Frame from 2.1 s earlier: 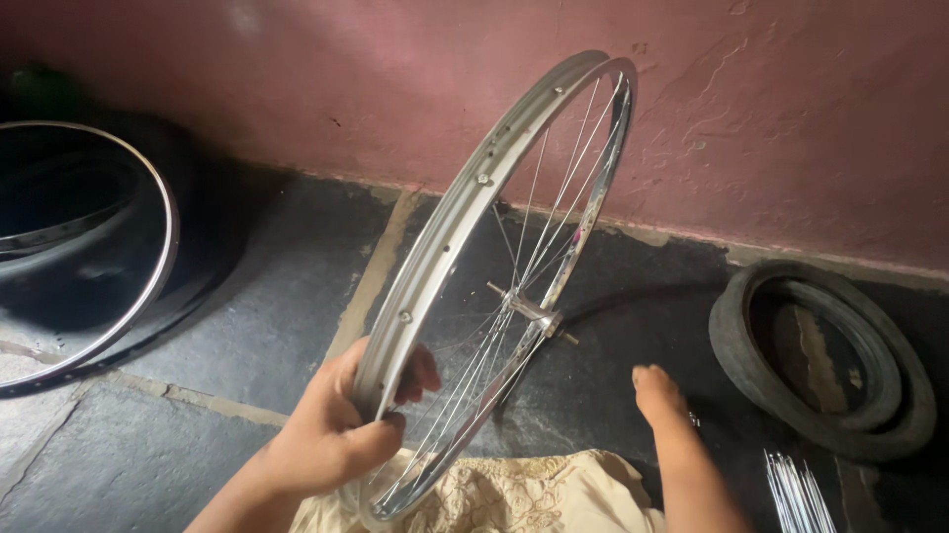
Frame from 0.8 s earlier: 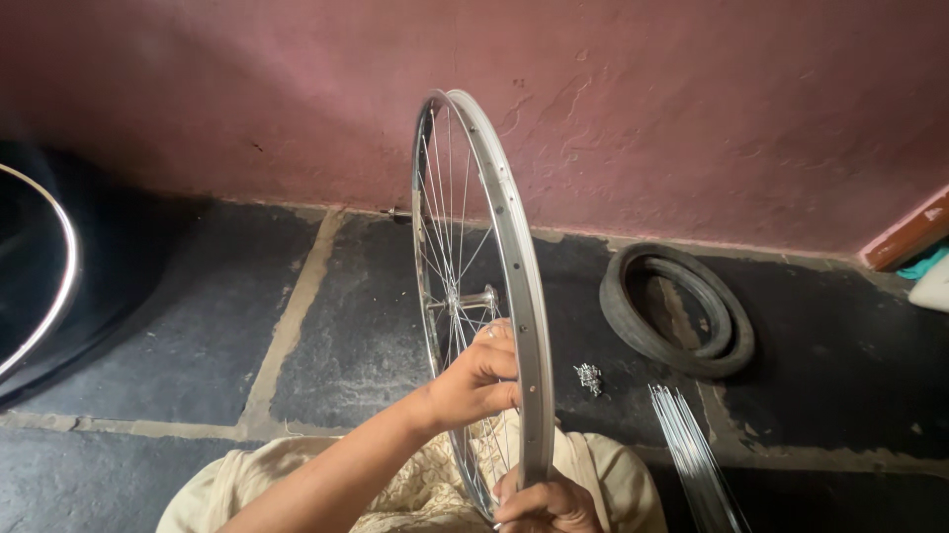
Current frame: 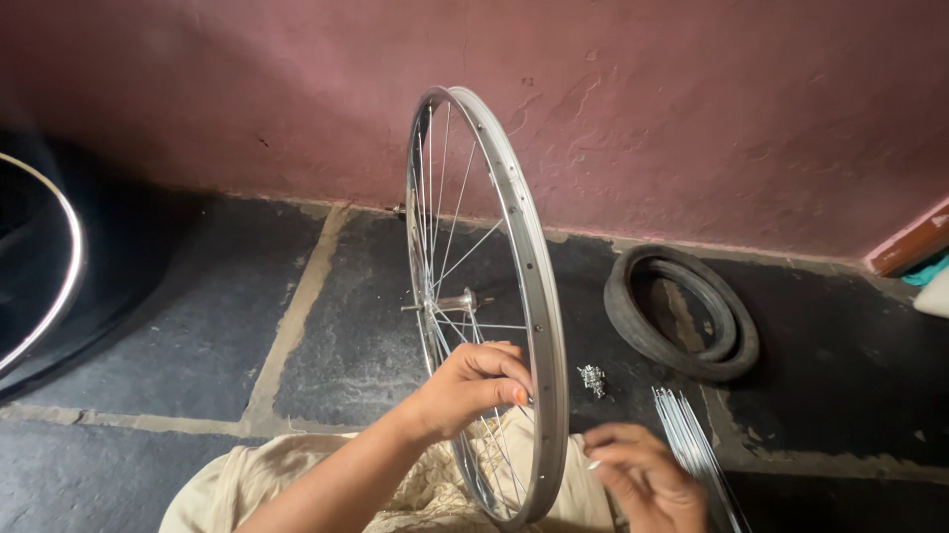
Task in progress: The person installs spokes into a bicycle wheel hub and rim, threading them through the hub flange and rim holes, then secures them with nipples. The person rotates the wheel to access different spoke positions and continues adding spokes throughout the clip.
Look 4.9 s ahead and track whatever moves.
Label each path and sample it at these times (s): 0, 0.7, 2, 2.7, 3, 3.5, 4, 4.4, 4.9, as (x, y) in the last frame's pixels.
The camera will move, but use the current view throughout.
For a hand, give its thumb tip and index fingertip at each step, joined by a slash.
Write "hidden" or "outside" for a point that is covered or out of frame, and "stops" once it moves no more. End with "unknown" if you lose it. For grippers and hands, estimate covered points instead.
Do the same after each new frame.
right hand: (589, 473)/(588, 464) (554, 401)/(559, 387) (548, 390)/(554, 376) (541, 396)/(545, 383) (545, 396)/(547, 380) (538, 407)/(541, 385) (538, 395)/(541, 382) (540, 394)/(541, 380) (547, 398)/(540, 383)

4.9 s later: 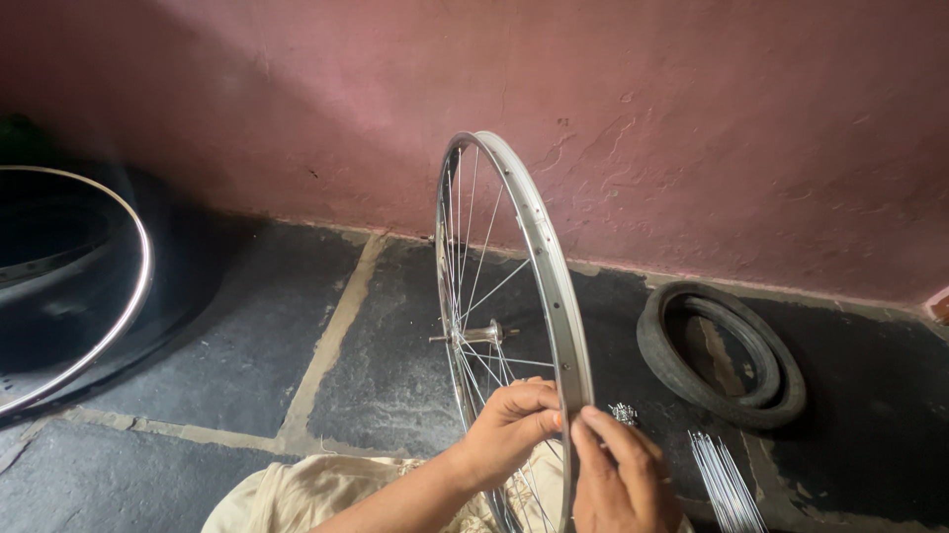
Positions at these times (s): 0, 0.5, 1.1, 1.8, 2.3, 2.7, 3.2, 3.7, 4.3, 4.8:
left hand: (564, 420)/(574, 420) (562, 418)/(571, 423) (562, 420)/(574, 420) (563, 420)/(575, 421) (562, 428)/(575, 427) (563, 425)/(576, 424) (568, 431)/(575, 425) (586, 508)/(584, 411) (597, 511)/(563, 388) (582, 507)/(545, 386)
right hand: (582, 436)/(576, 421) (613, 440)/(619, 426) (584, 436)/(585, 419) (574, 432)/(580, 421) (582, 450)/(577, 428) (580, 450)/(581, 425) (581, 451)/(578, 430) (585, 452)/(579, 428) (563, 439)/(571, 428) (552, 454)/(554, 437)

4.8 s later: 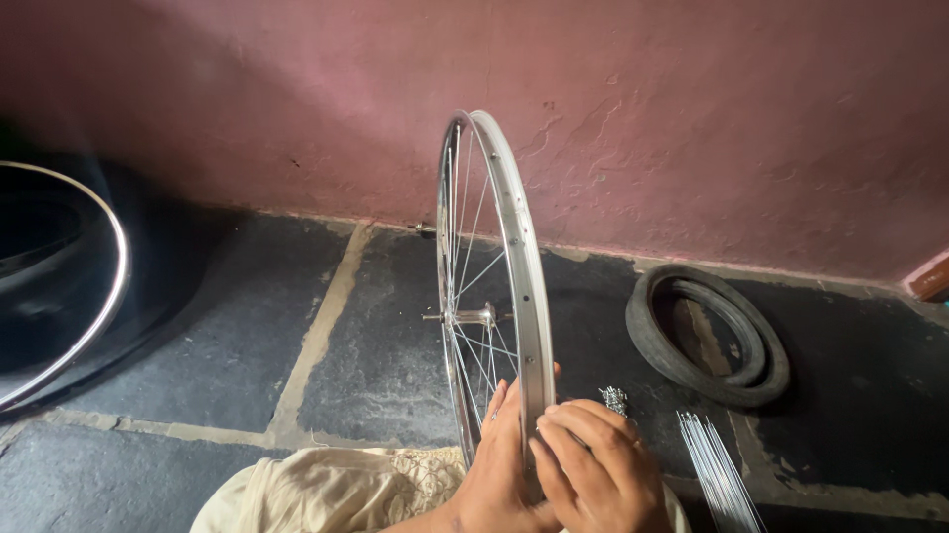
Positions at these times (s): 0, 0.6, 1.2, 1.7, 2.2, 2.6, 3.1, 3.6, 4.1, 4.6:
silver spoked bicycle wheel: (494, 317) (489, 318) (491, 318) (491, 316) (493, 316) (502, 314) (517, 311) (513, 309) (501, 305) (420, 320)
left hand: (573, 493)/(534, 375) (574, 490)/(522, 375) (571, 491)/(519, 374) (572, 486)/(523, 375) (571, 487)/(523, 378) (542, 474)/(520, 375) (524, 474)/(531, 392) (516, 474)/(525, 391) (483, 480)/(481, 397) (350, 412)/(314, 368)
right hand: (541, 442)/(543, 426) (533, 435)/(540, 420) (538, 442)/(537, 425) (530, 433)/(538, 420) (530, 439)/(535, 424) (524, 437)/(531, 423) (525, 434)/(525, 416) (510, 440)/(517, 422) (496, 444)/(511, 425) (668, 450)/(674, 440)

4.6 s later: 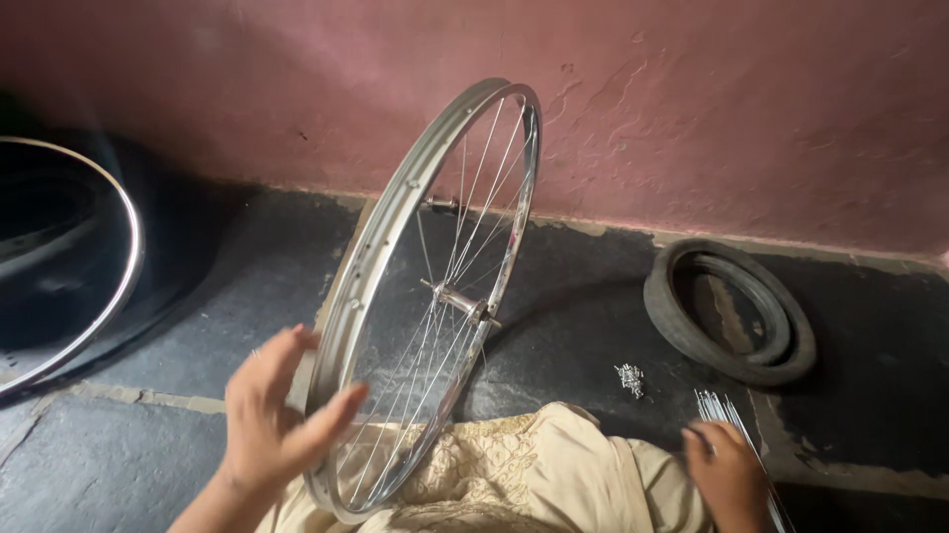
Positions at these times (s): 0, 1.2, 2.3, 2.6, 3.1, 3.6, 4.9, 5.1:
silver spoked bicycle wheel: (433, 298) (424, 269) (400, 270) (401, 270) (423, 281) (453, 292) (399, 296) (402, 296)
thin steel spoke: hidden hidden (532, 319) (528, 319) (430, 275) (412, 265) (369, 281) (379, 253)
left hand: (364, 390)/(326, 346) (327, 362)/(333, 281) (283, 389)/(283, 304) (285, 391)/(286, 308) (322, 413)/(323, 338) (355, 426)/(360, 362) (309, 224)/(314, 220) (352, 210)/(333, 206)
right hand: (686, 427)/(693, 417) (885, 469)/(874, 471) (635, 358)/(633, 356) (622, 358)/(619, 356) (521, 303)/(524, 296) (473, 303)/(505, 279) (448, 316)/(474, 294) (444, 316)/(471, 296)

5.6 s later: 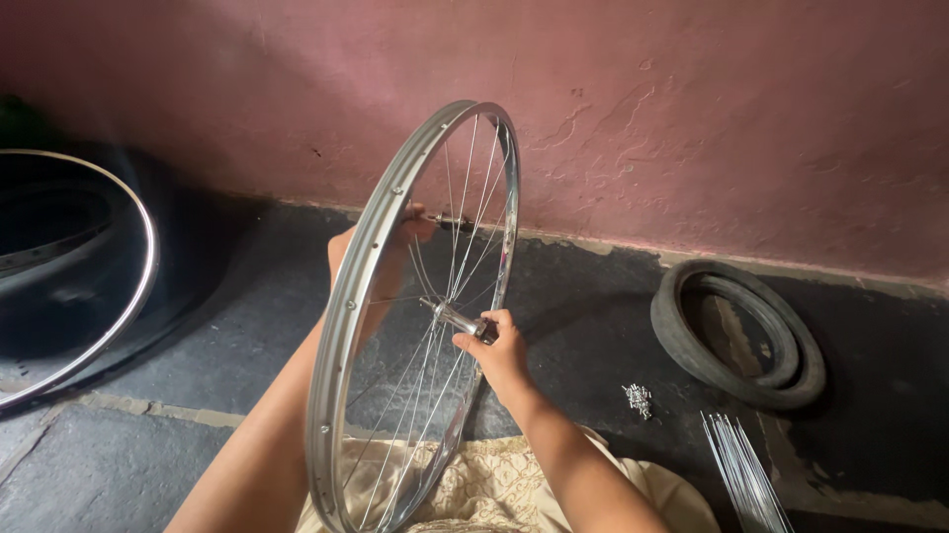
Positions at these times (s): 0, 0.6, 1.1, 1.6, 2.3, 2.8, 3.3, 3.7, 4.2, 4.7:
silver spoked bicycle wheel: (421, 315) (452, 308) (441, 306) (416, 306) (429, 293) (430, 285) (436, 279) (465, 280) (547, 315) (529, 321)
left hand: (417, 226)/(418, 223) (372, 346)/(392, 339) (369, 473)/(361, 411) (347, 467)/(363, 404) (351, 381)/(362, 343) (361, 355)/(383, 321) (373, 354)/(398, 323) (460, 322)/(473, 300) (565, 399)/(595, 376) (600, 423)/(612, 415)
right hand: (452, 335)/(479, 315) (478, 328)/(476, 308) (486, 330)/(474, 317) (479, 336)/(471, 327) (649, 367)/(647, 356) (624, 378)/(622, 378) (613, 368)/(619, 364) (592, 391)/(589, 385) outside/(525, 528) outside

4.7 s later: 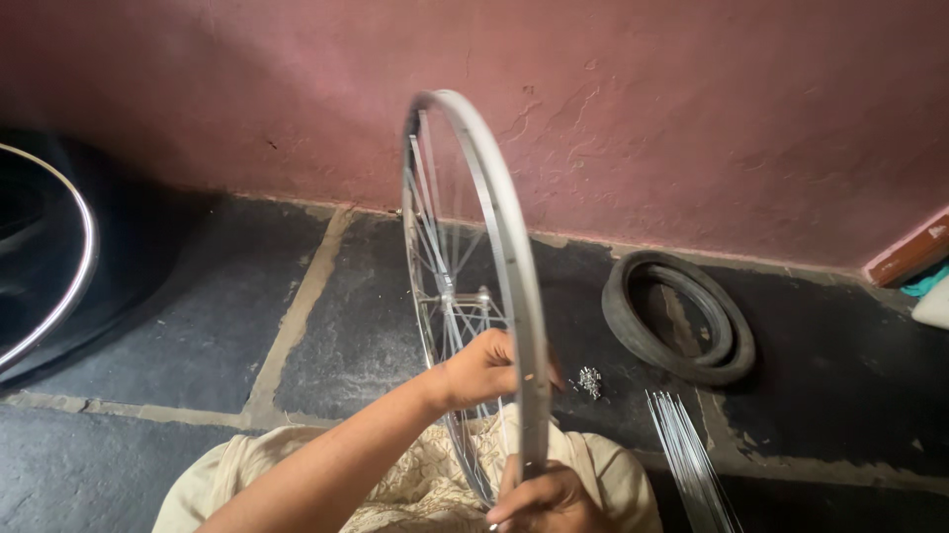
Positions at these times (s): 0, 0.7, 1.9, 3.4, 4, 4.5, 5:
silver spoked bicycle wheel: (477, 301) (455, 306) stops
left hand: (542, 391)/(553, 384) (514, 385)/(519, 386) (518, 382)/(522, 384) (525, 402)/(537, 407) (527, 409)/(538, 405) (525, 414)/(526, 406) (521, 411)/(530, 395)
right hand: (506, 525)/(497, 520) outside (534, 395)/(534, 380) (549, 449)/(558, 424) (537, 465)/(536, 428) (543, 466)/(588, 422) (555, 472)/(593, 426)

